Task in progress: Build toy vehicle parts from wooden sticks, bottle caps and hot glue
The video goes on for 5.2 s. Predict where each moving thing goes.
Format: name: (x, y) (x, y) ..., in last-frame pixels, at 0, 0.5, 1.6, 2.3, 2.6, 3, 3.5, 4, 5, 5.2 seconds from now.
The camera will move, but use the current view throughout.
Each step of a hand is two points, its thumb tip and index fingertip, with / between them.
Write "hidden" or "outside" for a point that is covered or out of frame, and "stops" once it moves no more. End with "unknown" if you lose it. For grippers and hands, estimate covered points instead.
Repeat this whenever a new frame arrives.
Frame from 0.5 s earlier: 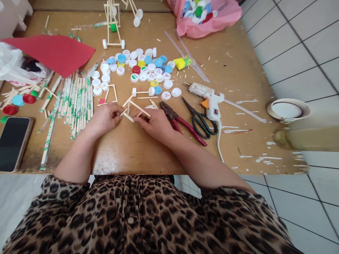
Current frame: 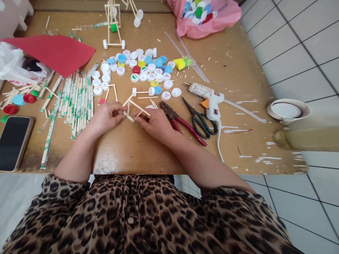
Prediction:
A-shaped wooden stick frame: (135, 105) (134, 105) (132, 104) (135, 98) (145, 101) (144, 106) (138, 104) (134, 106) stops
left hand: (124, 115)/(128, 112) (127, 114)/(128, 115) (127, 113)/(129, 115) (132, 110)/(129, 111) (134, 115)/(135, 117) (130, 108)/(128, 106) (131, 111)/(129, 111) (127, 112)/(128, 113) (119, 114)/(121, 114) (120, 116)/(121, 117)
right hand: (133, 117)/(131, 119) (133, 116)/(131, 120) (133, 117)/(132, 120) (136, 110)/(139, 103) (129, 114)/(132, 115) (134, 112)/(133, 114) (131, 113)/(129, 115) (133, 115)/(129, 119) stops

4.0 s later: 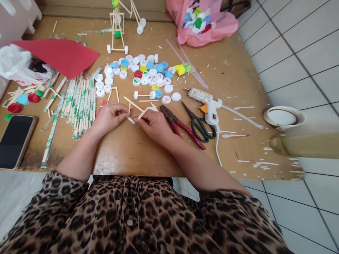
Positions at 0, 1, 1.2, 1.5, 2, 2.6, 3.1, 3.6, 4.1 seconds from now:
left hand: (128, 114)/(129, 115) (120, 116)/(122, 116) (121, 117)/(122, 119) (122, 121)/(122, 121) (127, 118)/(127, 116) (126, 122)/(125, 121) (124, 120)/(125, 123) (124, 120)/(124, 124) (126, 120)/(127, 123)

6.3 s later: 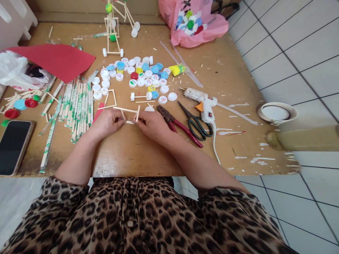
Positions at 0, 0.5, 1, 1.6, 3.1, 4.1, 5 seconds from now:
A-shaped wooden stick frame: (129, 112) (128, 113) (128, 112) (128, 112) (122, 105) (116, 102) (112, 96)
white hot glue gun: (203, 100) (203, 100) (203, 100) (203, 100) (203, 100) (202, 99) (177, 107)
left hand: (122, 121)/(123, 126) (124, 122)/(123, 125) (117, 121)/(117, 122) (125, 119)/(123, 122) (129, 114)/(122, 118) (125, 109)/(119, 111) (121, 104)/(116, 109)
right hand: (133, 119)/(131, 123) (133, 119)/(131, 123) (133, 118)/(133, 124) (133, 118)/(133, 124) (192, 93)/(188, 90) (203, 108)/(209, 113) (174, 118)/(176, 111)

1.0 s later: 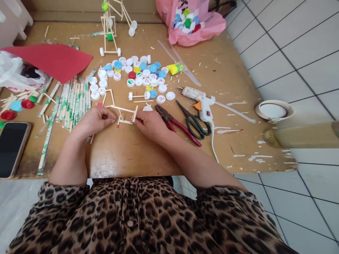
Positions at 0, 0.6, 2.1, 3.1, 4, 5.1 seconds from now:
A-shaped wooden stick frame: (126, 112) (126, 112) (120, 105) (113, 102) (109, 96) (112, 97)
white hot glue gun: (201, 99) (201, 99) (201, 99) (200, 98) (175, 106) (160, 115)
left hand: (115, 121)/(115, 122) (123, 119)/(122, 122) (126, 114)/(120, 117) (122, 109)/(117, 111) (119, 104)/(114, 108) (121, 105)/(116, 110)
right hand: (131, 118)/(132, 124) (131, 118)/(132, 124) (189, 92)/(186, 89) (201, 107)/(207, 111) (172, 118)/(174, 111) (160, 124)/(159, 124)

